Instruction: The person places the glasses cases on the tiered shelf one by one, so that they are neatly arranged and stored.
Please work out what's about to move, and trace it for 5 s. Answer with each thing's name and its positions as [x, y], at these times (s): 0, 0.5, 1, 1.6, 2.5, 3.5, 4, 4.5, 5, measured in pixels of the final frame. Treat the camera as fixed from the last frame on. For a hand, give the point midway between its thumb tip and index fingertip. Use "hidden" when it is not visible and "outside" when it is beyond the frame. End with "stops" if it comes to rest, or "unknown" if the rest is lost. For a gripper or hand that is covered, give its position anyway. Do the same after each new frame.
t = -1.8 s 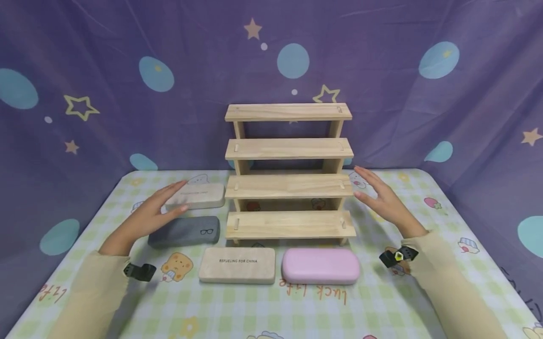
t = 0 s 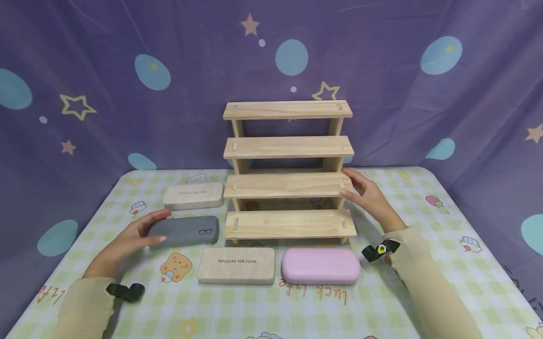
gray glasses case: [183, 231] [183, 230] [183, 230] [183, 231] [180, 231] [175, 222] [188, 212] [205, 200] [224, 184]
left hand: [161, 225] [162, 228] [162, 231] [162, 232] [158, 231] [149, 220] [162, 210] [177, 199] [197, 184]

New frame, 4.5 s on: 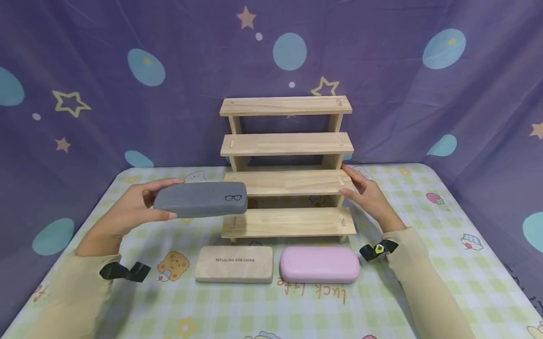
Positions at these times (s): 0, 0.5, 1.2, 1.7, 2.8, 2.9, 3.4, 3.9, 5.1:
gray glasses case: [201, 199] [221, 183] [244, 164] [255, 154] [273, 122] [274, 118] [280, 109] [282, 103] [282, 97]
left hand: [173, 198] [193, 182] [216, 162] [228, 151] [244, 118] [245, 115] [252, 107] [254, 101] [256, 93]

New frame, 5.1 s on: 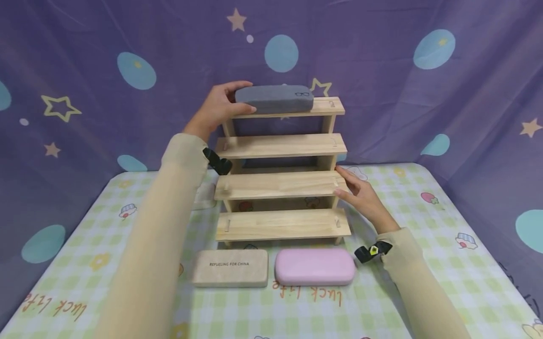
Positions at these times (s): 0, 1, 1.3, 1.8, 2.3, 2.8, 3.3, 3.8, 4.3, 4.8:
left hand: [248, 95] [250, 96] [251, 95] [251, 94] [251, 94] [251, 93] [239, 96] [211, 109] [178, 137] [161, 165]

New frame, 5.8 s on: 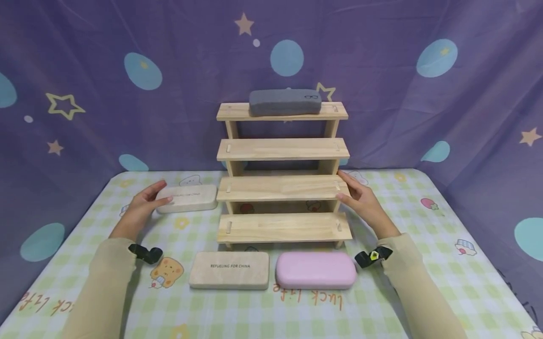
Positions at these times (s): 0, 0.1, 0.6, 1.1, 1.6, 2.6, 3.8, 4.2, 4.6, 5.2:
off-white glasses case: [186, 198] [186, 198] [186, 198] [186, 198] [187, 198] [181, 186] [163, 166] [167, 158] [183, 154] [220, 148]
left hand: [161, 188] [162, 189] [164, 192] [166, 196] [170, 200] [161, 189] [140, 170] [143, 163] [159, 154] [196, 148]

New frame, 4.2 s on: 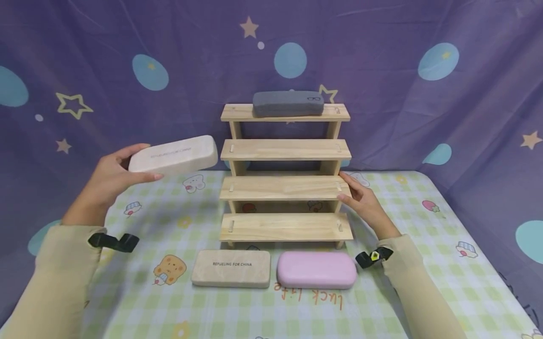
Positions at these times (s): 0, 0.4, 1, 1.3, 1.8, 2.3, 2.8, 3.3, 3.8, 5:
off-white glasses case: [173, 156] [189, 152] [224, 147] [242, 148] [263, 146] [277, 144] [282, 144] stops
left hand: [149, 161] [165, 154] [200, 148] [219, 147] [240, 145] [254, 141] [260, 142] [260, 141] [262, 140] [257, 138]

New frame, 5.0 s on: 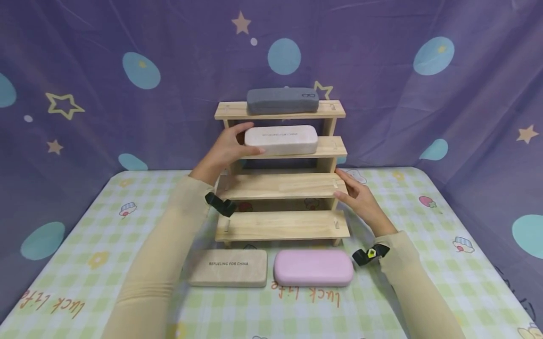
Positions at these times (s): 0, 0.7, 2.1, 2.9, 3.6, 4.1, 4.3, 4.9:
left hand: [252, 136] [223, 146] [207, 224] [205, 251] [204, 265] stops

